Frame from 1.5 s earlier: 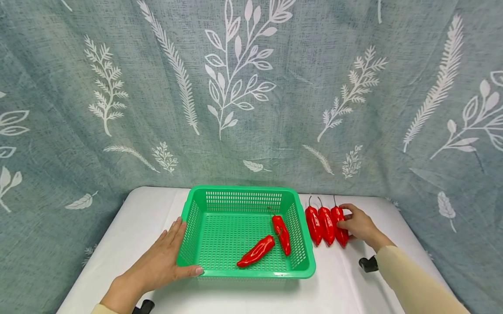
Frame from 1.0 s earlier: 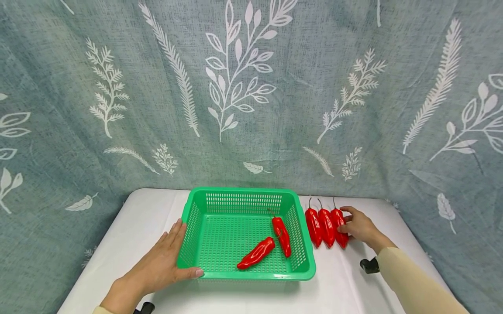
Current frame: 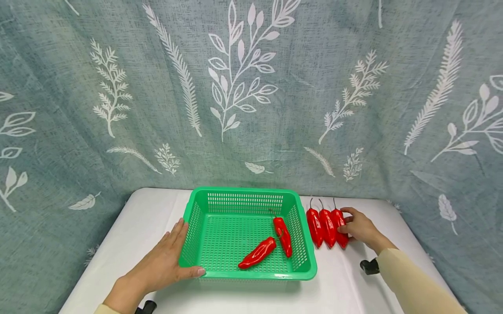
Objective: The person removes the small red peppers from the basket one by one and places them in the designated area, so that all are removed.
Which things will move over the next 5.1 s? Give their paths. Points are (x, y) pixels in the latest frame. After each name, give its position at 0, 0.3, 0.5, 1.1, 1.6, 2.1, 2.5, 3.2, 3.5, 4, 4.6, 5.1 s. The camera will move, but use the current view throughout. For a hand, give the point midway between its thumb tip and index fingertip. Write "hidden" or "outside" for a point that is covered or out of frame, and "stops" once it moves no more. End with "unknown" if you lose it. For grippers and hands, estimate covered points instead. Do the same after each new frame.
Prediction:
right hand: (342, 217) (344, 216) (345, 214) (336, 207) (315, 199) (278, 211) (263, 234) (268, 248) (268, 244) (273, 239) (273, 233) (259, 235)

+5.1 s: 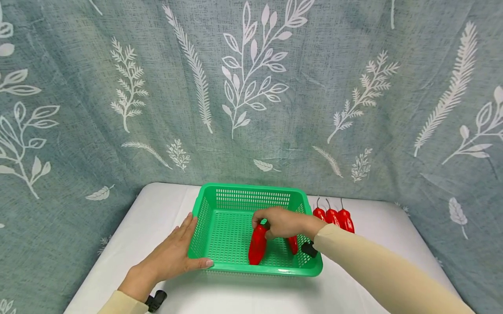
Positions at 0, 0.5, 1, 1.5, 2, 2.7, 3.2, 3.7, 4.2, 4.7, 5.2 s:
small red pepper: (258, 244) (249, 243) (242, 244) (245, 237) (255, 221) (286, 209) (322, 201) (359, 212) (368, 222) (368, 226) (365, 228)
right hand: (266, 231) (251, 231) (243, 238) (244, 225) (255, 209) (285, 194) (320, 186) (356, 198) (367, 210) (365, 214) (363, 216)

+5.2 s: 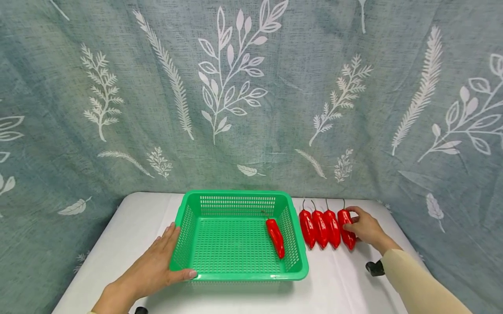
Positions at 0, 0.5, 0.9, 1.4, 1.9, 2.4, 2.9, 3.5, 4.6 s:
small red pepper: (276, 237) (276, 237) (276, 237) (276, 237) (276, 237) (276, 237) (276, 237) (276, 237) (267, 247)
right hand: (347, 216) (346, 218) (346, 219) (346, 219) (347, 215) (338, 207) (319, 194) (271, 203) (259, 233)

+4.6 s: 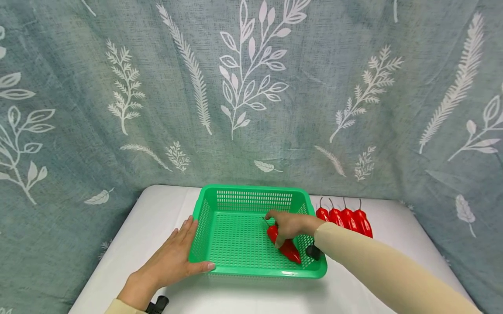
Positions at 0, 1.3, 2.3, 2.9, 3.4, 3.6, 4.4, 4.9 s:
small red pepper: (284, 244) (270, 227) (287, 215) (307, 210) (321, 211) (333, 209) (371, 217) (383, 225)
right hand: (275, 230) (268, 214) (286, 201) (305, 194) (320, 195) (331, 194) (371, 204) (384, 213)

